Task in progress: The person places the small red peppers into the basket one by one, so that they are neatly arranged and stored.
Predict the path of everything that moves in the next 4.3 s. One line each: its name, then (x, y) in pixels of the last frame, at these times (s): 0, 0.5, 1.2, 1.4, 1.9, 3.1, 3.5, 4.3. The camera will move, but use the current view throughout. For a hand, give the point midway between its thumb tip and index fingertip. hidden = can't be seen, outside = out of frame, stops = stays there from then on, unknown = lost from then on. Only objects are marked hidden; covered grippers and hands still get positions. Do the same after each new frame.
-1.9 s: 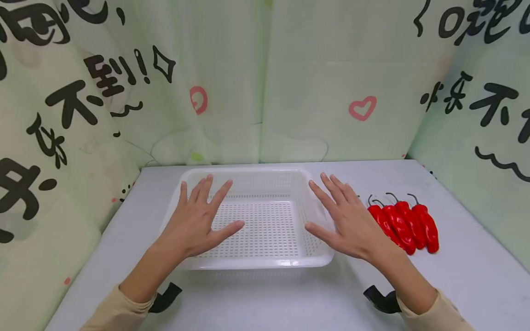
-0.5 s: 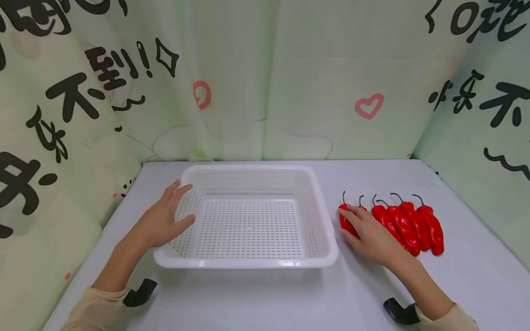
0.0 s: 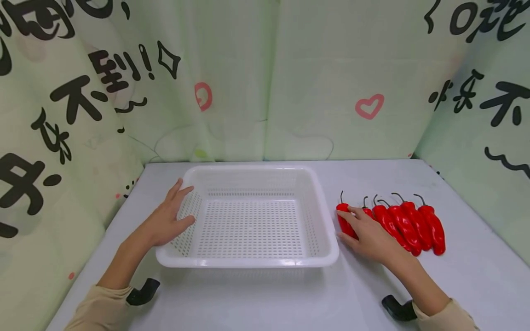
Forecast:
small red pepper: (347, 223) (342, 224) (343, 225) (342, 225) (340, 224) (342, 192) (325, 181) (284, 166)
right hand: (344, 226) (340, 228) (339, 228) (339, 229) (338, 229) (340, 200) (323, 189) (283, 177)

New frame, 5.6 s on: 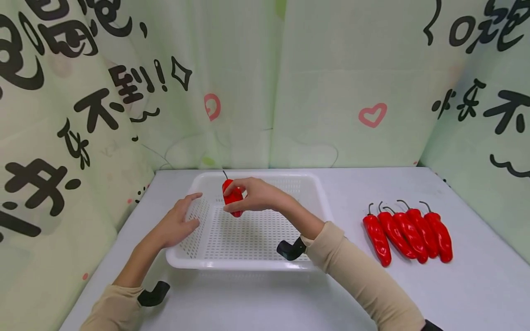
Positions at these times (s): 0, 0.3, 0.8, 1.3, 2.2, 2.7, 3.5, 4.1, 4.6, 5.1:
small red pepper: (234, 198) (230, 206) (224, 218) (213, 234) stops
right hand: (235, 203) (231, 211) (225, 222) (221, 232) (227, 200) (242, 198) (275, 203) (303, 204) (320, 203) (334, 204)

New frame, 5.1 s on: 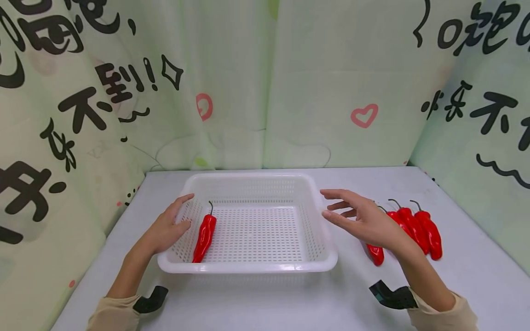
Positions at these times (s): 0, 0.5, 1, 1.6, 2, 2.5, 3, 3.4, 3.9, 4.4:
small red pepper: (371, 239) (371, 239) (371, 239) (371, 239) (371, 239) (371, 239) (366, 239) (362, 238) (361, 238) (361, 232)
right hand: (329, 204) (339, 207) (349, 209) (360, 212) (364, 216) (366, 224) (365, 227) (363, 232) (360, 231) (361, 226)

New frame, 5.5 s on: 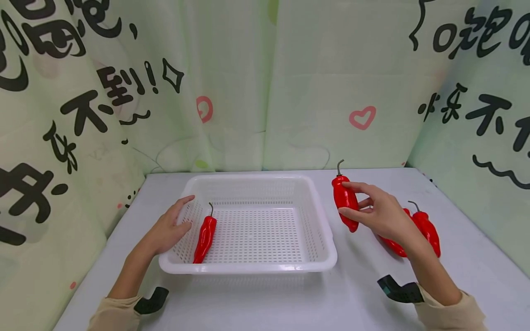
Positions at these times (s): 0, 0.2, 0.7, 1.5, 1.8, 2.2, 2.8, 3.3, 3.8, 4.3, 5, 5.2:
small red pepper: (346, 202) (340, 199) (324, 191) (293, 183) (280, 183) (267, 185) (246, 193) (237, 205) (235, 221) (227, 229) (221, 238) (221, 238)
right hand: (349, 198) (343, 195) (328, 186) (297, 180) (284, 179) (271, 181) (249, 189) (239, 202) (237, 217) (230, 225) (229, 214) (230, 206)

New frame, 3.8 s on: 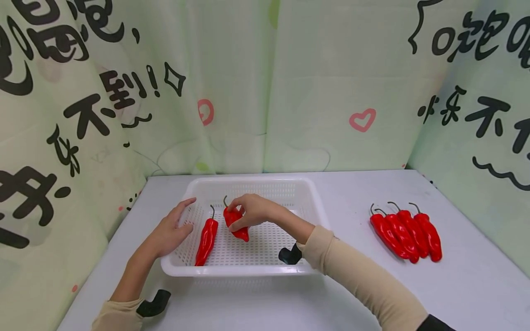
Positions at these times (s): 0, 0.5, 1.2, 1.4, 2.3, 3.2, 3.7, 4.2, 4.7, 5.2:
small red pepper: (236, 223) (229, 231) (223, 240) stops
right hand: (238, 219) (231, 228) (231, 216) (231, 208) (250, 196) (286, 192) (304, 197) (317, 201) (328, 203) (340, 203)

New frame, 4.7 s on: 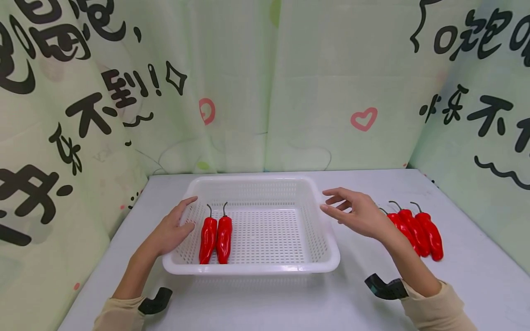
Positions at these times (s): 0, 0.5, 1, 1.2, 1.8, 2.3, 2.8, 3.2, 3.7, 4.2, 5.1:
small red pepper: (388, 235) (388, 235) (388, 235) (388, 235) (388, 235) (388, 235) (385, 235) (377, 237) (372, 237) (370, 236) (359, 217)
right hand: (329, 202) (341, 202) (355, 205) (361, 208) (374, 217) (379, 222) (380, 224) (375, 227) (370, 226) (370, 225) (359, 206)

